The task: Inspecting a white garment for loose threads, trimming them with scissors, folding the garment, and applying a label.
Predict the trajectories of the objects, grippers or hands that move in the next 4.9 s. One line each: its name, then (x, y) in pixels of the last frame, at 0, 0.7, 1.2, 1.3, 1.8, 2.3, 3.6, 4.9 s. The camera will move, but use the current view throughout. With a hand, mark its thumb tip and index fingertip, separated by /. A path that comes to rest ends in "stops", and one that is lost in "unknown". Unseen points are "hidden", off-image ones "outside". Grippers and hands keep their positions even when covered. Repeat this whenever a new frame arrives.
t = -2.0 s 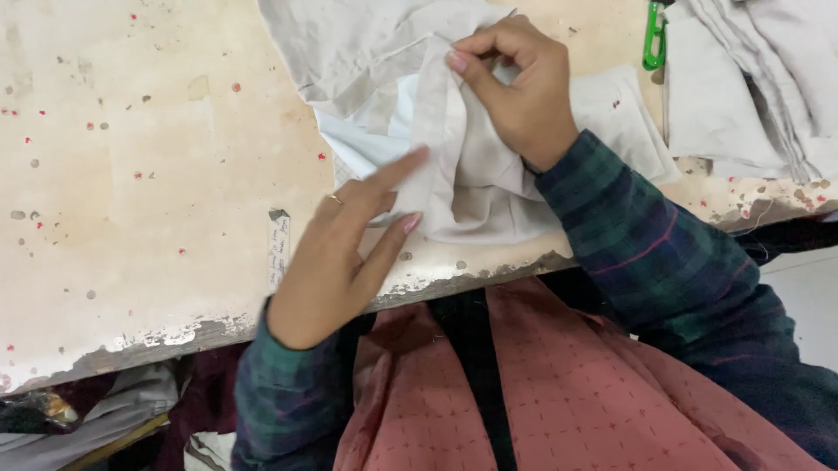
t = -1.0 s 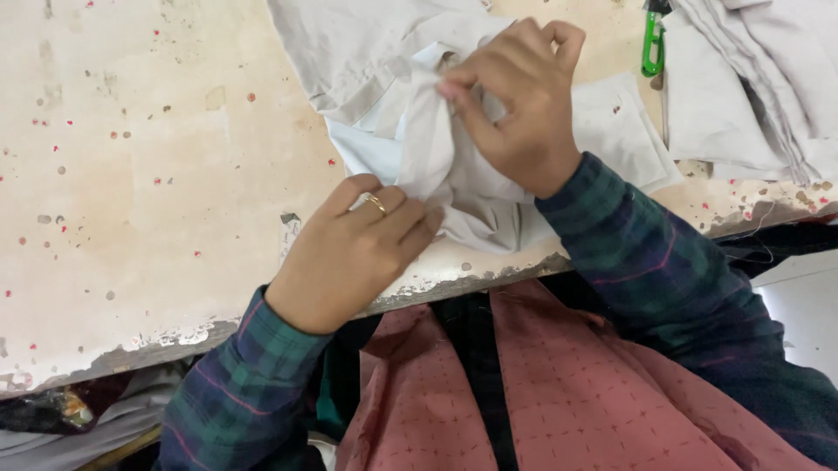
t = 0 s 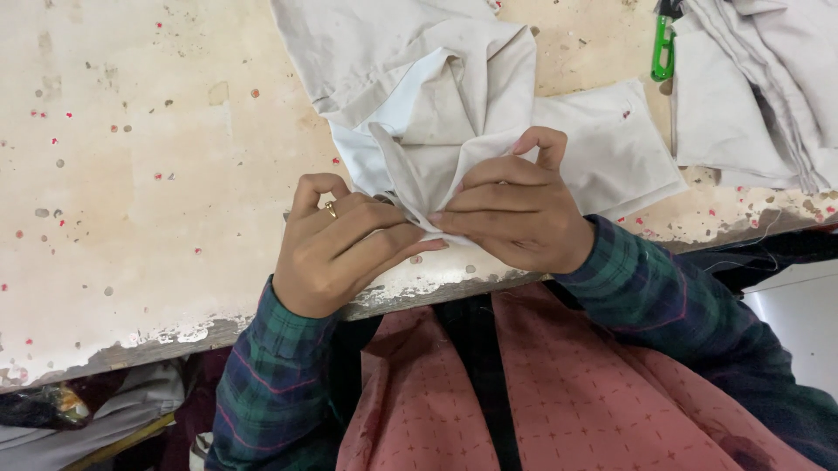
white garment: (461, 120) (464, 114) (467, 112) (465, 113) (474, 117) (478, 119) (467, 117) (493, 123)
left hand: (445, 235)/(412, 237) (420, 203)/(408, 186) (402, 194)/(389, 180) (407, 200)/(396, 185) (419, 239)/(409, 228) (429, 234)/(414, 223) (413, 234)/(398, 221) (534, 224)/(532, 240)
right hand: (458, 207)/(435, 220) (561, 194)/(573, 157) (565, 202)/(553, 200) (553, 203)/(554, 181) (548, 210)/(554, 207) (559, 208)/(572, 227) (562, 188)/(586, 165) (587, 221)/(599, 239)

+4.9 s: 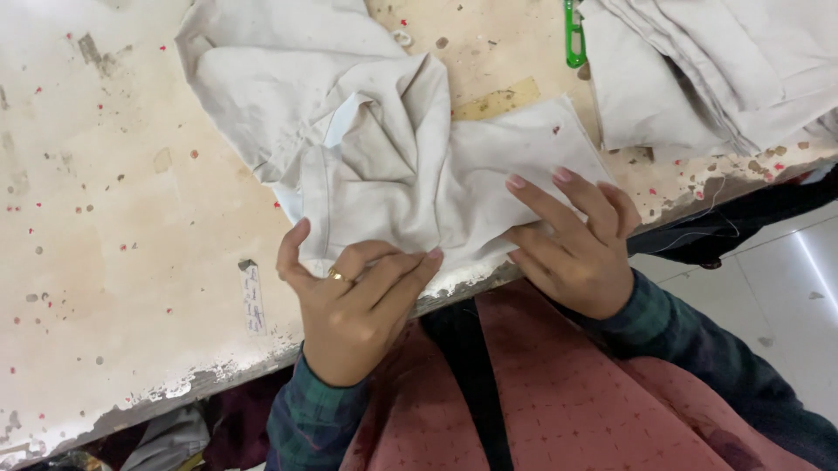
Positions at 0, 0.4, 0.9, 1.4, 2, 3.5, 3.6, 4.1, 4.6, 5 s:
white garment: (386, 154) (379, 169) (375, 183) (369, 191) (371, 201) (309, 198) (311, 201) (307, 211) (306, 213) (298, 218)
green thread snips: (575, 27) (575, 27) (575, 27) (575, 27) (575, 27) (575, 27) (575, 27) (575, 27) (545, 38) (525, 46)
left hand: (434, 249)/(435, 265) (368, 285)/(376, 291) (342, 296)/(347, 308) (378, 324)/(381, 328) (378, 333)/(381, 329) (412, 267)/(399, 245) (409, 275)/(400, 252) (417, 294)/(406, 273) (402, 293)/(401, 274) (399, 303)/(400, 279)
right hand: (508, 228)/(524, 243) (587, 245)/(585, 256) (590, 269)/(604, 237) (586, 335)/(570, 309) (672, 163)/(680, 167) (446, 297)/(455, 286) (447, 308)/(461, 293) (419, 297)/(425, 294) (582, 22)/(586, 40) (534, 73)/(537, 40)

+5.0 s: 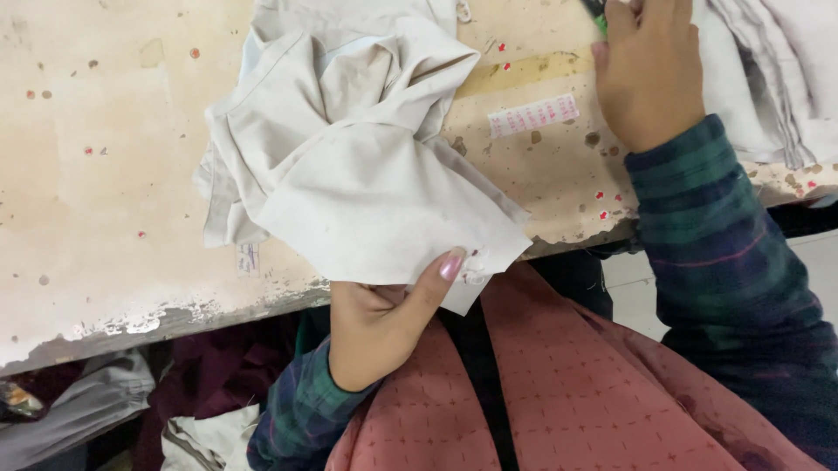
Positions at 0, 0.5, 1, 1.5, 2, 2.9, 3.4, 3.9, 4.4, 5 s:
green thread snips: (600, 13) (555, 229) (531, 244) (540, 300) (566, 262) (582, 248) (543, 303) (599, 253) (505, 295) (516, 289)
left hand: (458, 262)/(458, 237) (459, 271)/(456, 238) (465, 274)/(466, 243) (463, 274)/(459, 233) (466, 270)/(456, 229) (469, 270)/(457, 229) (470, 270)/(461, 231) (473, 276)/(459, 242) (479, 270)/(454, 240) (485, 275)/(452, 262)
right hand: (600, 46)/(615, 8) (558, 258)/(537, 191) (508, 275)/(487, 241) (522, 333)/(474, 270) (528, 217)/(546, 241) (536, 203)/(547, 231) (524, 241)/(511, 257) (556, 195)/(557, 223) (517, 251)/(494, 249) (523, 235)/(496, 253)

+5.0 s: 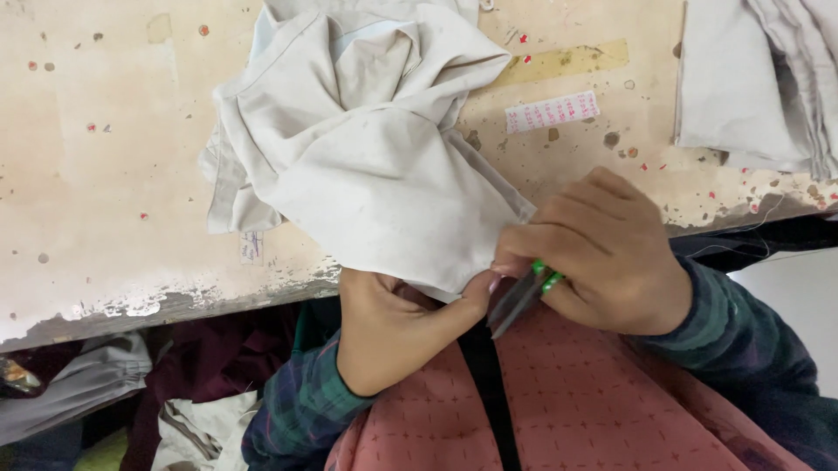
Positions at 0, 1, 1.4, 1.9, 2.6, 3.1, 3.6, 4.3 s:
green thread snips: (530, 288) (556, 337) (575, 340) (516, 318) (583, 294) (678, 112) (602, 280) (590, 288)
left hand: (499, 273)/(465, 258) (476, 271)/(465, 263) (481, 274)/(464, 254) (482, 273)/(433, 301) (487, 283)/(454, 274) (486, 292)/(458, 289) (483, 286)/(440, 223) (492, 282)/(448, 212)
right hand: (540, 233)/(511, 250) (536, 263)/(496, 288) (521, 287)/(522, 281) (527, 273)/(501, 251) (508, 281)/(504, 255) (587, 141)/(583, 98) (521, 262)/(514, 240) (508, 273)/(508, 248)

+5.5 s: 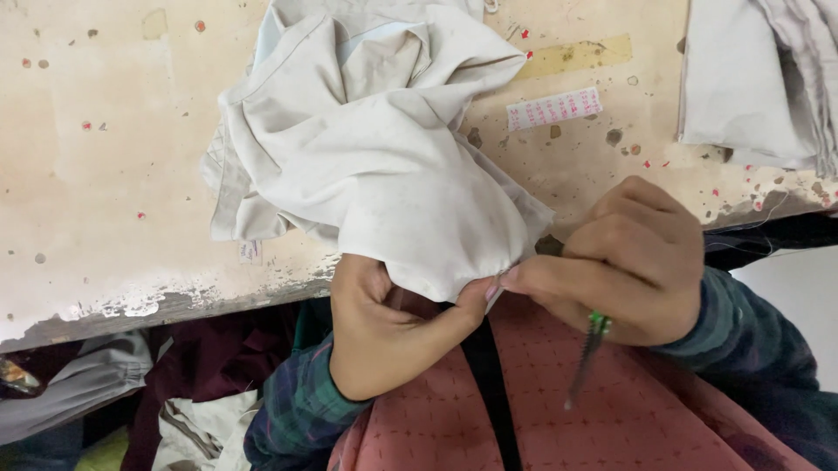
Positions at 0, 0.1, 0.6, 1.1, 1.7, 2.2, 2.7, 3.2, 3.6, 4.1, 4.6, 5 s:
green thread snips: (592, 340) (579, 345) (593, 358) (603, 371) (590, 359) (665, 287) (575, 334) (628, 323) (636, 286) (605, 279) (610, 258) (618, 262)
left hand: (491, 284)/(452, 228) (491, 284)/(451, 230) (479, 276)/(442, 216) (483, 280)/(449, 232) (483, 272)/(439, 221) (476, 274)/(424, 215) (483, 268)/(436, 234) (478, 269)/(433, 234) (478, 265)/(439, 234) (504, 284)/(442, 219) (506, 286)/(443, 202) (510, 332)/(480, 300)
right hand: (525, 260)/(512, 270) (521, 274)/(514, 268) (532, 265)/(528, 279) (540, 282)/(509, 292) (527, 265)/(529, 260) (588, 201)/(581, 204) (529, 249)/(531, 240) (531, 269)/(529, 249) (547, 239)/(544, 233) (513, 242)/(522, 255) (517, 241)/(525, 257) (544, 247)/(531, 232)

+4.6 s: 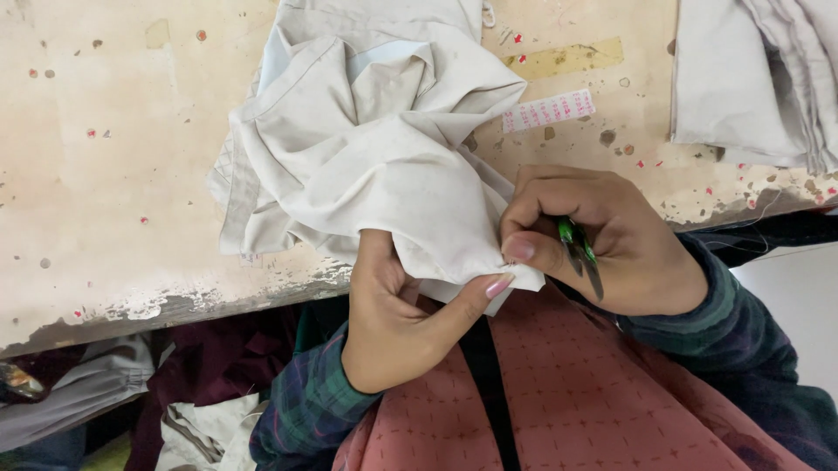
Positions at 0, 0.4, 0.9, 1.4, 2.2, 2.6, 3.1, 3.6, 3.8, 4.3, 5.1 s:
white garment: (380, 147) (379, 147) (413, 135) (411, 128) (258, 296) (354, 149) (350, 152) (349, 151) (345, 143) (334, 147) (312, 150)
green thread snips: (577, 249) (596, 257) (618, 58) (672, 76) stops
left hand: (498, 284)/(436, 204) (502, 330)/(473, 299) (327, 277)/(331, 227) (336, 218)/(329, 215) outside (124, 247)/(135, 248) (123, 248)/(128, 238) (139, 252)/(145, 241) (137, 258)/(141, 244) (80, 278)/(84, 266) (190, 273)/(207, 213)
right hand: (507, 241)/(516, 256) (536, 247)/(523, 232) (627, 82)/(619, 34) (419, 245)/(399, 205) (436, 86)/(423, 70) (624, 146)/(618, 96) (484, 256)/(452, 237) (611, 91)/(602, 37) (598, 90)/(585, 60) (790, 80)/(777, 77) outside

